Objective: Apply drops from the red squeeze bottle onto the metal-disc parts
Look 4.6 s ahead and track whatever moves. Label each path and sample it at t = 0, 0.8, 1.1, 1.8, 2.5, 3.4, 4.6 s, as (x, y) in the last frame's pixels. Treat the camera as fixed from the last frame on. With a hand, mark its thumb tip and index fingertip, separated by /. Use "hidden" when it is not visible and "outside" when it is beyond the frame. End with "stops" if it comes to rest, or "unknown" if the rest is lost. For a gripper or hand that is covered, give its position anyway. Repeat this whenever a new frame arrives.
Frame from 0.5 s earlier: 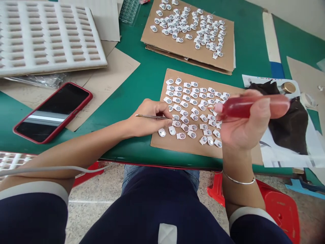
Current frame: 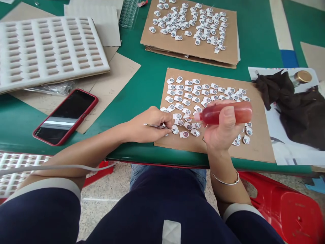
red squeeze bottle: (223, 114) (217, 117) (203, 124) (196, 122) (198, 122) (201, 125) (201, 133)
metal tweezers: (157, 127) (161, 138) (164, 157) (165, 163) (165, 163) (158, 125) (160, 123)
left hand: (166, 130)/(169, 132) (165, 135)/(167, 139) (170, 143)/(168, 148) (173, 144)/(170, 150) (173, 144)/(170, 149) (165, 130)/(167, 133) (169, 130)/(169, 131)
right hand: (225, 108)/(220, 105) (211, 114)/(212, 110) (194, 121)/(200, 117) (186, 120)/(190, 118) (188, 119)/(192, 117) (189, 120)/(195, 119) (189, 130)/(197, 125)

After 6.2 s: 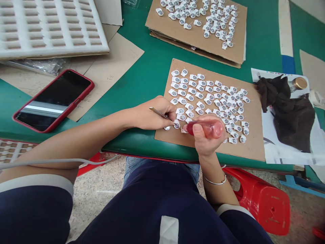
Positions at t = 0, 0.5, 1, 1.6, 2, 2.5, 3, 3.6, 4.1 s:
red squeeze bottle: (205, 129) (202, 128) (202, 129) (200, 128) (199, 128) (260, 124) outside (220, 86) (206, 94)
metal tweezers: (161, 115) (162, 114) (162, 115) (162, 114) (162, 113) (150, 87) (144, 85) (143, 127) (149, 134)
left hand: (171, 124)/(171, 125) (171, 124)/(171, 125) (172, 124)/(172, 125) (171, 123)/(171, 125) (170, 123)/(171, 125) (175, 102)/(167, 101) (165, 92)/(159, 90) (158, 122)/(159, 122) (158, 126)/(159, 129)
right hand: (193, 125)/(201, 120) (191, 125)/(199, 120) (190, 126)/(198, 120) (188, 125)/(196, 120) (186, 125)/(195, 119) (271, 118)/(252, 113) outside/(314, 65) (215, 77)/(213, 78) (196, 90)/(199, 87)

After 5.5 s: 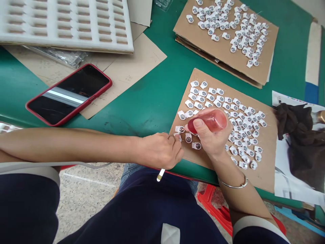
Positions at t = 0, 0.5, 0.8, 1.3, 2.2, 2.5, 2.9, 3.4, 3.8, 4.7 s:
red squeeze bottle: (207, 123) (208, 121) (209, 120) (212, 119) (216, 135) (218, 140) (216, 139) (214, 139) (215, 139) (214, 143)
metal tweezers: (166, 164) (165, 164) (165, 164) (165, 162) (163, 159) (163, 159) (163, 159) (163, 160) (163, 160) (163, 156)
left hand: (179, 150)/(174, 148) (179, 150)/(173, 149) (178, 149)/(172, 150) (178, 148)/(172, 150) (176, 145)/(171, 149) (177, 145)/(171, 149) (177, 145)/(171, 148) (177, 145)/(171, 149) (177, 144)/(170, 149) (172, 143)/(169, 147)

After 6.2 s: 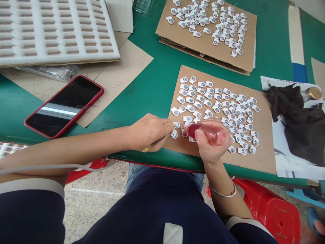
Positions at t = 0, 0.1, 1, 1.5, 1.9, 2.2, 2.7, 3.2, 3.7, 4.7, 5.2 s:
red squeeze bottle: (207, 134) (207, 134) (205, 133) (204, 134) (203, 134) (203, 134) (235, 132) (231, 132) (231, 131) (200, 132) (201, 133)
metal tweezers: (157, 141) (158, 141) (155, 131) (155, 127) (156, 127) (155, 127) (149, 124) (152, 134) (152, 137) (153, 168) (153, 168)
left hand: (168, 133)/(164, 137) (168, 133)/(164, 137) (166, 129)/(168, 131) (165, 127)/(169, 130) (166, 127)/(169, 130) (166, 127)/(169, 130) (168, 128)/(167, 130) (164, 136)/(166, 140) (163, 137)/(166, 141) (169, 150)/(161, 155) (168, 149)/(161, 155)
right hand: (195, 130)/(203, 124) (195, 129)/(203, 124) (193, 130)/(201, 125) (191, 132)/(199, 125) (190, 132)/(198, 124) (190, 132)/(198, 125) (242, 129)/(228, 122) (230, 131)/(228, 120) (233, 128)/(225, 120) (190, 131)/(194, 126) (190, 130)/(194, 126)

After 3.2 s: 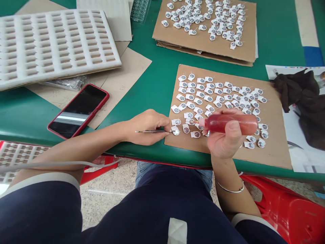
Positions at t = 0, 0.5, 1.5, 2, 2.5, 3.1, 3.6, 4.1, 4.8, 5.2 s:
red squeeze bottle: (229, 124) (229, 123) (198, 126) (199, 127) (201, 126) (204, 128) (203, 130) (203, 132) stops
metal tweezers: (152, 131) (153, 134) (155, 163) (155, 163) (155, 162) (154, 152) (154, 149) (155, 142) (154, 139) (153, 137)
left hand: (164, 132)/(167, 136) (164, 133)/(166, 137) (170, 145)/(163, 150) (169, 144)/(162, 150) (168, 144)/(163, 150) (164, 141)/(160, 146) (165, 139)/(162, 144) (162, 136)/(164, 141) (163, 136)/(164, 140) (165, 135)/(165, 140)
right hand: (227, 122)/(226, 112) (230, 120)/(223, 113) (188, 125)/(192, 121) (188, 125)/(192, 121) (190, 124)/(193, 120) (192, 126)/(196, 122) (190, 129)/(194, 126) (190, 131)/(197, 126) (190, 132)/(195, 126) (189, 133)/(194, 127)

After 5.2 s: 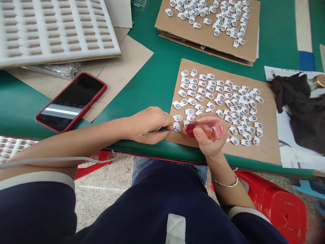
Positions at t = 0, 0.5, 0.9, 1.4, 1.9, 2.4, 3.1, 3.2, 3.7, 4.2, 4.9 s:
red squeeze bottle: (205, 129) (204, 130) (203, 130) (202, 130) (200, 134) (312, 103) (253, 70) (249, 72) (226, 80) (201, 90) (199, 90)
metal tweezers: (155, 132) (155, 132) (155, 132) (156, 123) (156, 117) (149, 106) (157, 105) (158, 110) (160, 115) (165, 130) (165, 131)
left hand: (167, 131)/(167, 135) (167, 131)/(167, 135) (167, 130)/(167, 134) (167, 127)/(168, 131) (169, 126)/(167, 128) (168, 111)/(167, 111) (170, 105)/(169, 107) (170, 107)/(170, 108) (171, 110)/(170, 112) (173, 116)/(170, 121) (174, 116)/(169, 122)
right hand: (192, 129)/(197, 122) (192, 130)/(197, 123) (191, 130)/(196, 122) (188, 131)/(195, 122) (185, 136)/(193, 125) outside/(301, 82) (261, 53)/(245, 67) (252, 58)/(240, 72) (223, 72)/(215, 79) (190, 88)/(193, 87) (188, 88)/(191, 87)

